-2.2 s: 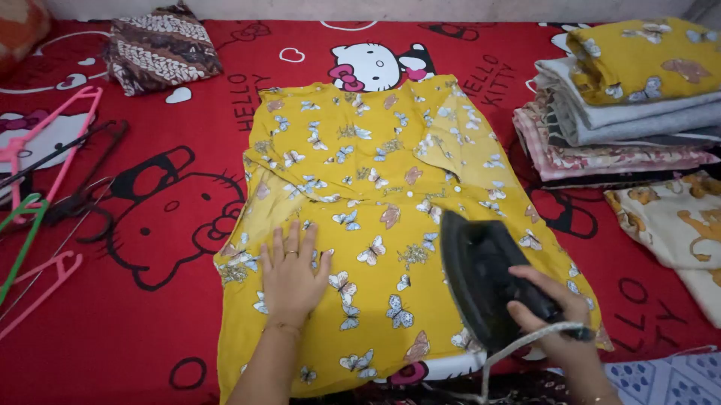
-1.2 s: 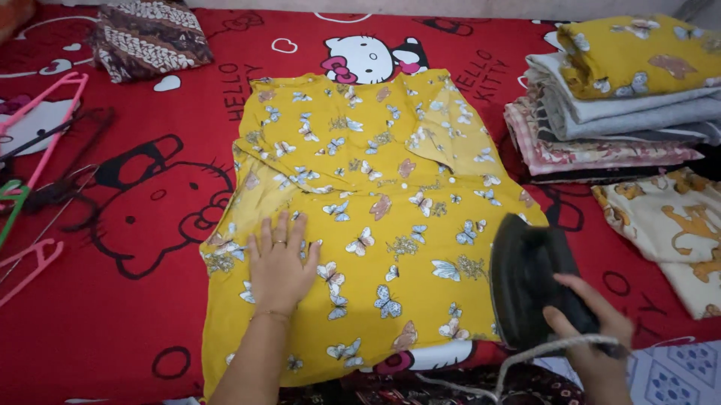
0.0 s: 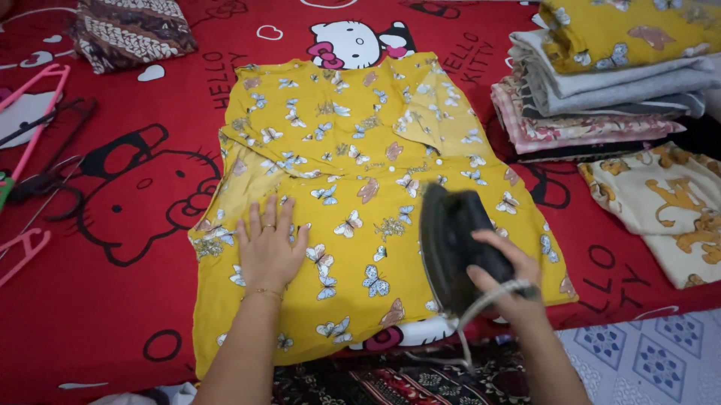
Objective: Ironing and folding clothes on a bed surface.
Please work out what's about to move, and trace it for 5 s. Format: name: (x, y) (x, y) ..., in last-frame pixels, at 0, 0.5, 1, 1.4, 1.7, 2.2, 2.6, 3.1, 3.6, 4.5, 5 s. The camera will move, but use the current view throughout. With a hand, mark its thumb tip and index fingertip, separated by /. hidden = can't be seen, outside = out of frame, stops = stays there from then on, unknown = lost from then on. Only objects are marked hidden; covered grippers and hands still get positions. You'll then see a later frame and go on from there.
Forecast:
black clothes iron: (460, 247) (433, 215) (442, 263) (411, 214) (413, 270) (366, 214) (363, 237) (342, 267) (323, 239) (317, 234) (340, 270)
left hand: (304, 229)/(287, 200) (304, 230)/(287, 201) (303, 229)/(287, 200) (303, 229)/(286, 200) (303, 228)/(287, 199) (303, 228)/(286, 199) (303, 228)/(286, 200) (302, 225)/(286, 199) (294, 217)/(287, 196) (288, 215)/(291, 199) (308, 226)/(293, 200)
right hand: (473, 272)/(478, 238) (444, 233)/(450, 203) (455, 289)/(458, 255) (422, 230)/(426, 201) (427, 297)/(431, 264) (375, 226)/(377, 198) (375, 255)/(375, 224) (356, 291)/(354, 257) (325, 262)/(324, 227) (313, 254)/(313, 220) (343, 299)/(341, 263)

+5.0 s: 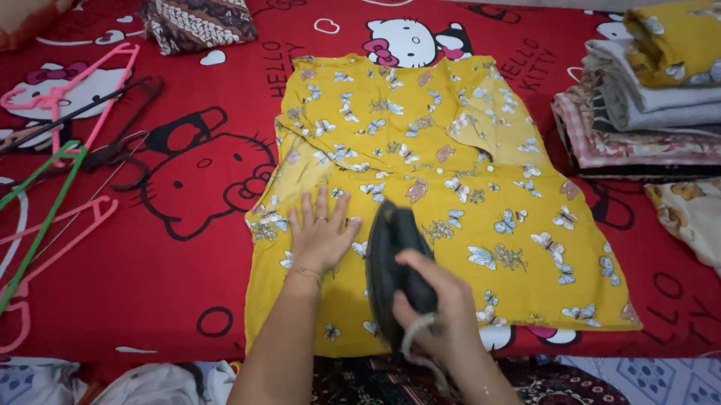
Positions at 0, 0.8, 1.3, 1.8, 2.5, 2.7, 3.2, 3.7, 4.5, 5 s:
black clothes iron: (400, 270) (430, 271) (427, 221) (486, 276) (480, 246) (500, 279) (482, 213) (520, 269) (576, 239) (533, 307)
right hand: (401, 300)/(401, 263) (433, 293)/(439, 259) (428, 233)/(434, 203) (496, 303)/(505, 269) (489, 266)/(499, 235) (511, 310)/(521, 275) (490, 224)/(499, 196) (529, 293)/(539, 260) (584, 247)/(597, 216) (566, 351)/(566, 310)

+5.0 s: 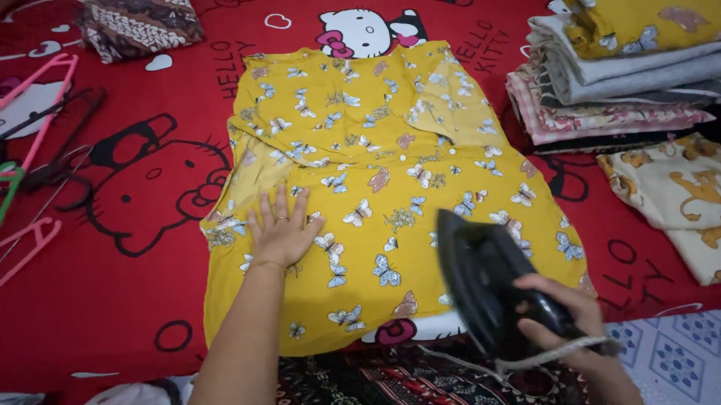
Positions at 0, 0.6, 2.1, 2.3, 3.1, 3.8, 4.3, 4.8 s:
black clothes iron: (493, 283) (397, 255) (245, 293) (239, 308) (260, 324) (267, 282) (280, 241) (319, 281)
left hand: (322, 221)/(304, 190) (259, 226)/(243, 196) (204, 208)/(199, 221) stops
right hand: (525, 322)/(524, 283) (413, 281)/(412, 245) (252, 341)/(241, 298) (235, 379)/(224, 330) (264, 399)/(250, 354) (265, 325)/(259, 279) (276, 270)/(276, 231) (315, 317)/(314, 272)

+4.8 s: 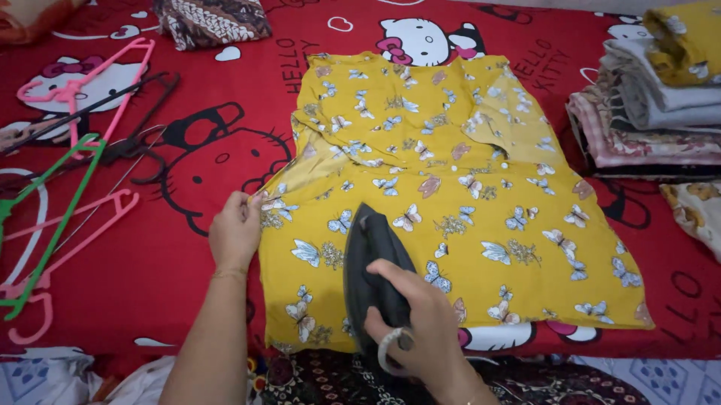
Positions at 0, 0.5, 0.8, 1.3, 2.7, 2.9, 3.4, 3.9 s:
black clothes iron: (379, 277) (377, 226) (412, 270) (404, 232) (491, 228) (479, 212) (543, 250) (584, 243)
right hand: (372, 312)/(374, 267) (366, 246)/(374, 210) (410, 302)/(414, 260) (404, 250)/(409, 215) (501, 246)/(510, 213) (489, 226)/(496, 195) (556, 274)/(563, 241) (590, 257)/(604, 224)

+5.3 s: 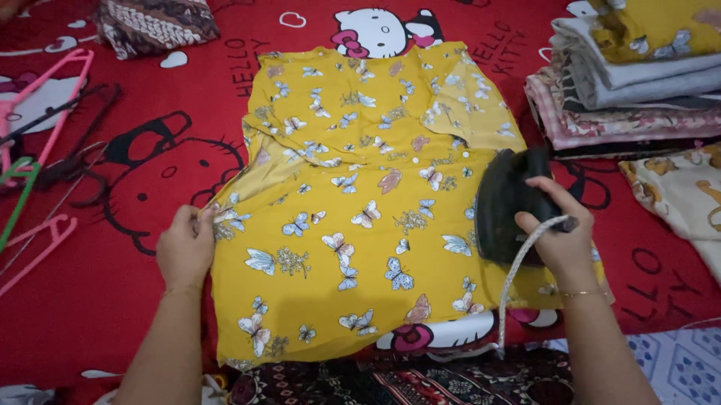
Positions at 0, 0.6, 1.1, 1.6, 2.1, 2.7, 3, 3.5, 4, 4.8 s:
black clothes iron: (516, 207) (472, 267) (407, 219) (367, 253) (346, 274) (285, 237) (288, 296) (246, 253) (305, 316) (338, 285)
right hand: (521, 217)/(530, 186) (495, 299)/(491, 259) (423, 239)/(420, 203) (380, 278)/(377, 240) (352, 315)/(348, 274) (289, 265)/(285, 224) (303, 343)/(291, 300) (240, 279)/(236, 237) (315, 373)/(303, 324) (344, 325)/(339, 278)

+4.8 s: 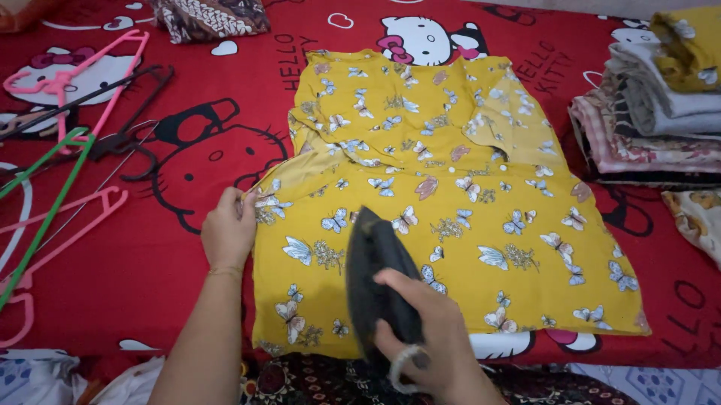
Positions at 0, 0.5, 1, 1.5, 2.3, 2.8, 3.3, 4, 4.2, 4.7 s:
black clothes iron: (383, 283) (383, 219) (454, 270) (461, 238) outside stops
yellow butterfly-print sleeveless top: (417, 194) (415, 194) (417, 196) (422, 199) (416, 191) (420, 193) (417, 243) stops
left hand: (253, 194)/(243, 203) (255, 194)/(244, 203) (256, 196)/(244, 204) (253, 198)/(243, 204) (255, 339)/(289, 303) (235, 335)/(256, 313) unknown
right hand: (384, 323)/(383, 276) (379, 238)/(384, 203) (459, 299)/(466, 262) (467, 256)/(472, 219) outside (609, 321)/(602, 306) (693, 370)/(673, 350) (482, 203)/(470, 193) (504, 186)/(503, 179) (562, 213)/(578, 192)

